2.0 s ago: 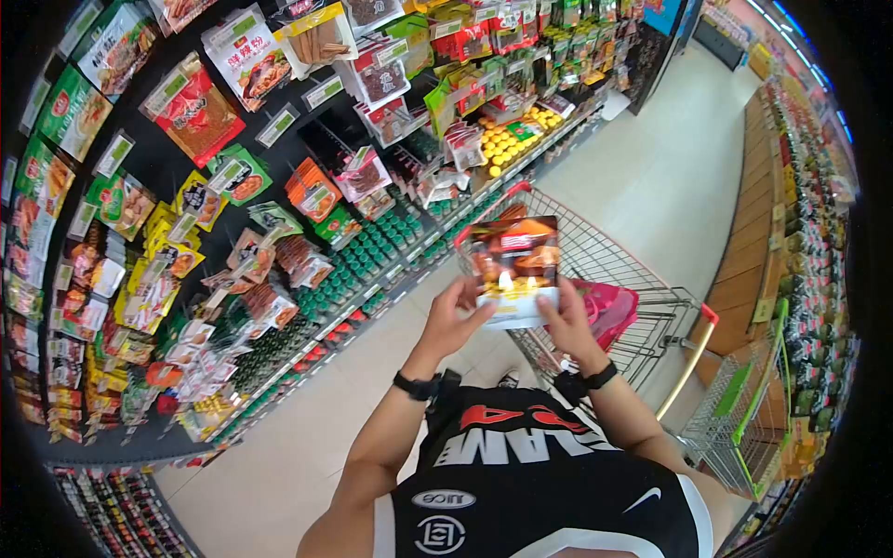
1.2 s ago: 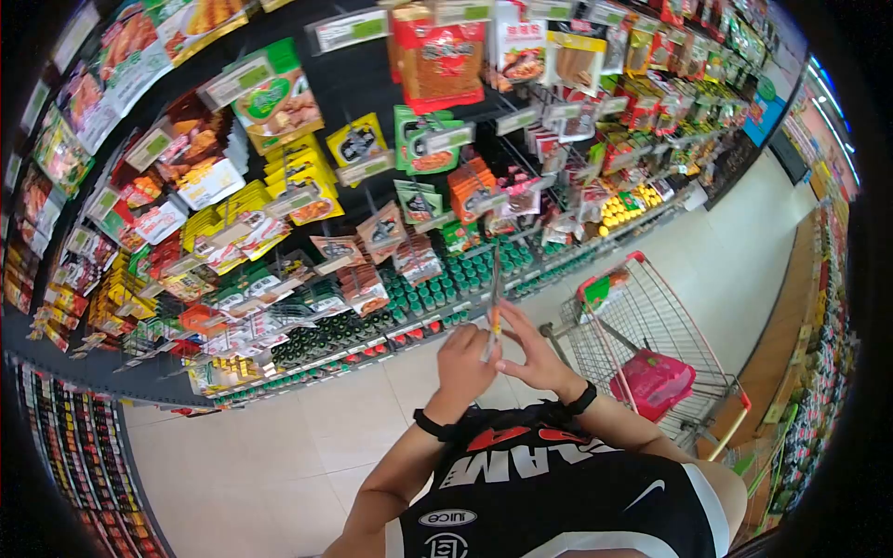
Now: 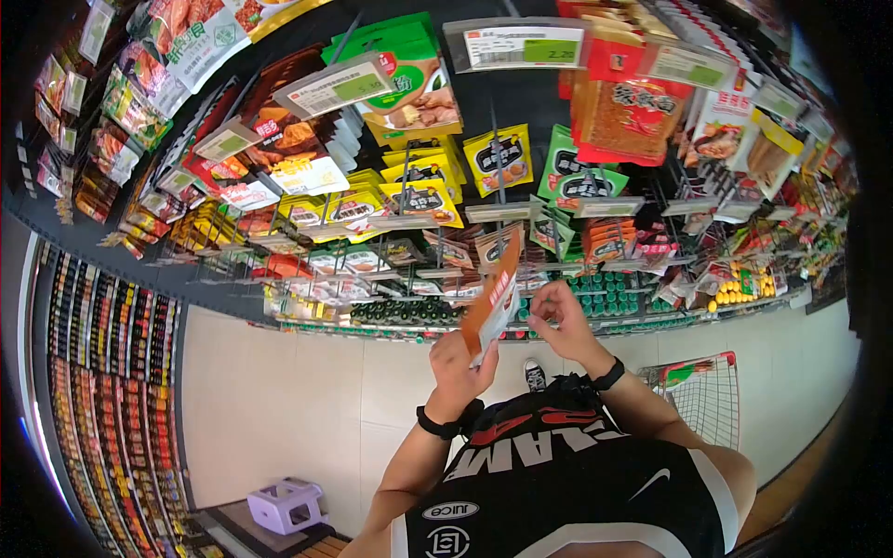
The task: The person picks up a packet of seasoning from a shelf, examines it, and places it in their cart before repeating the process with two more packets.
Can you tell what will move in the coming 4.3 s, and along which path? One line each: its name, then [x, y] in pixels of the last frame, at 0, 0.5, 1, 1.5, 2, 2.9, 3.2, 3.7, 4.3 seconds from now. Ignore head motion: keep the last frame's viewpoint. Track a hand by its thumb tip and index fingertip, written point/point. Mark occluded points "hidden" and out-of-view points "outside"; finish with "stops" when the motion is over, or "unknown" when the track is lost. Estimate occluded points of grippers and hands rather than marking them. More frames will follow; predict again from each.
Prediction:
brown and white seasoning packet: [493, 297] [419, 316] [316, 376] [264, 363] [282, 318] [354, 238] [360, 229] [337, 195] [308, 168]
clear flip-up price tag holder: [226, 139] [226, 139] [226, 139] [226, 139] [226, 139] [226, 139] [226, 139] [213, 148] [197, 124]
left hand: [490, 336]/[486, 339] [444, 355]/[422, 358] [320, 409]/[328, 409] [270, 382]/[280, 384] [277, 349]/[288, 350] [358, 288]/[305, 255] [279, 245]/[247, 220] [230, 242]/[204, 186] [196, 217]/[172, 158]
right hand: [528, 323]/[536, 304] [434, 350]/[414, 337] [330, 394]/[319, 383] [278, 393]/[277, 377] [298, 350]/[299, 341] [403, 282]/[400, 223] [422, 260]/[413, 220] [388, 230]/[388, 201] [335, 207]/[340, 180]

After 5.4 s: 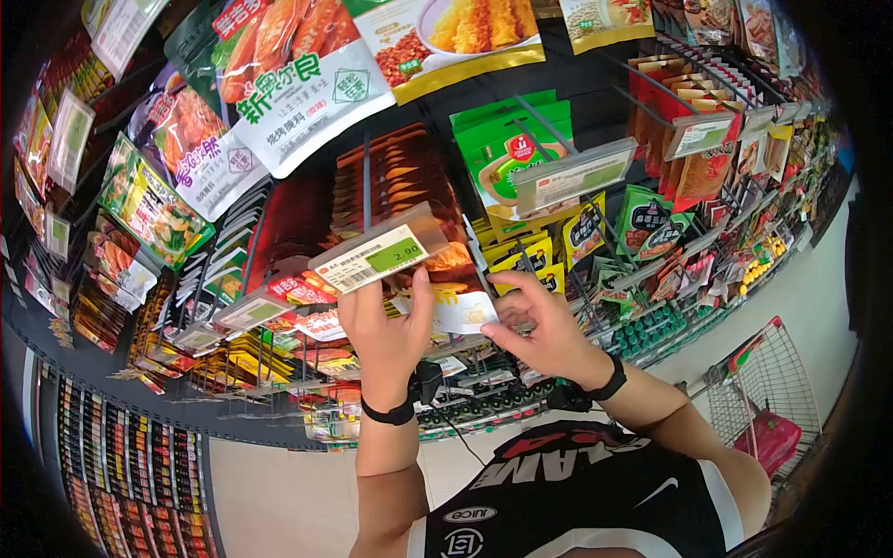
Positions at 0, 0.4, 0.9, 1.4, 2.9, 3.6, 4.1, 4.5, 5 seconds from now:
brown and white seasoning packet: [440, 272] [429, 254] stops
left hand: [414, 275]/[395, 252] [440, 245]/[424, 205] [449, 247]/[427, 204] [472, 260]/[456, 218] [831, 308]/[842, 344] unknown
right hand: [486, 331]/[492, 277] [542, 339]/[548, 294] [607, 350]/[610, 328] [663, 368]/[665, 363] [785, 361]/[784, 364] [811, 328]/[809, 330] [756, 349]/[763, 338] stops

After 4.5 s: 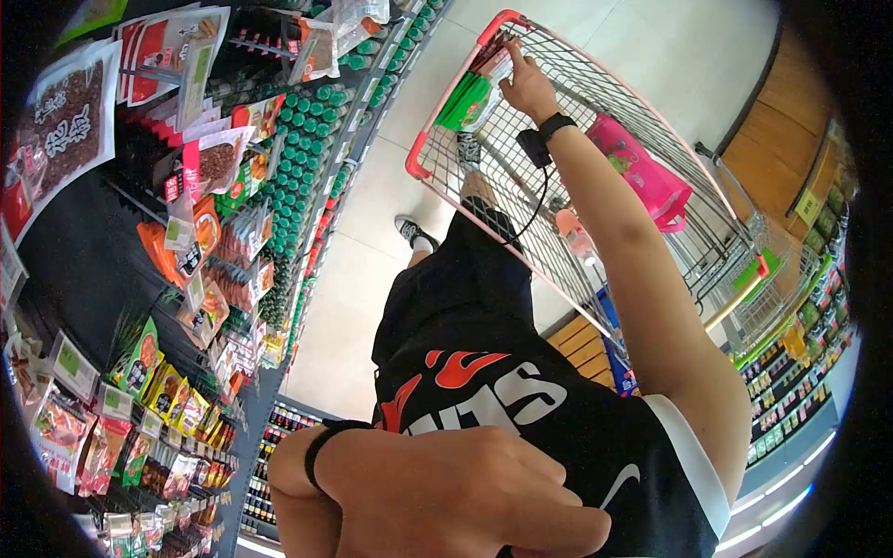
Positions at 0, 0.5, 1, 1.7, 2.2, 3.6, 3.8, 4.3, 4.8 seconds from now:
brown and white seasoning packet: [495, 60] [494, 63] [513, 78] [493, 280] [366, 443] [250, 445] [246, 453] [237, 458] [238, 449]
right hand: [504, 80]/[507, 42] [509, 75]/[502, 42] [518, 72]/[527, 67] [478, 308]/[490, 276] [370, 444]/[364, 446] [260, 454]/[261, 447] [251, 451]/[251, 444] [237, 458]/[241, 447] [245, 451]/[244, 445]

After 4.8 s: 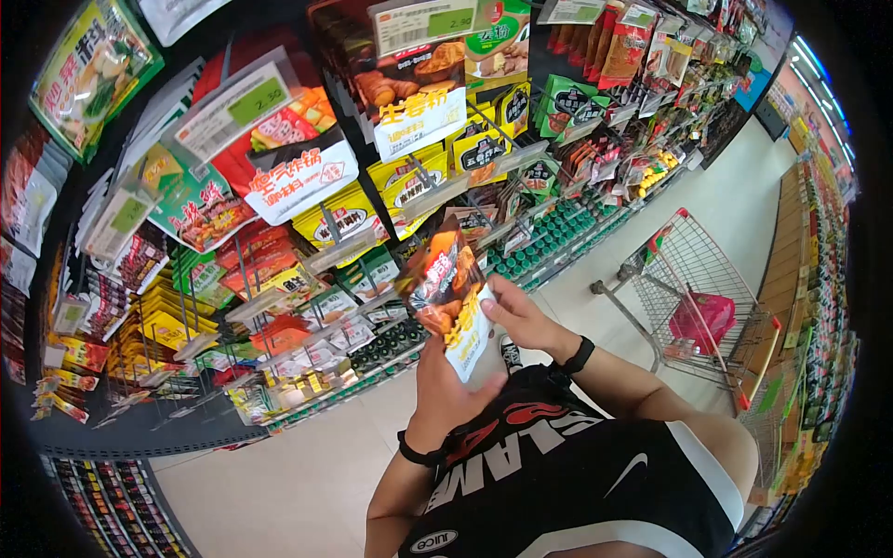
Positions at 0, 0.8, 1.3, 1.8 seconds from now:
brown and white seasoning packet: [451, 297] [456, 178] [475, 142] [455, 139]
clear flip-up price tag holder: [424, 22] [424, 22] [422, 27] outside
left hand: [499, 373]/[475, 326] [479, 245]/[468, 241] [463, 128]/[427, 61] [477, 85]/outside
right hand: [481, 302]/[473, 300] [519, 236]/[495, 222] [523, 195]/[508, 188] [509, 180]/[491, 171]

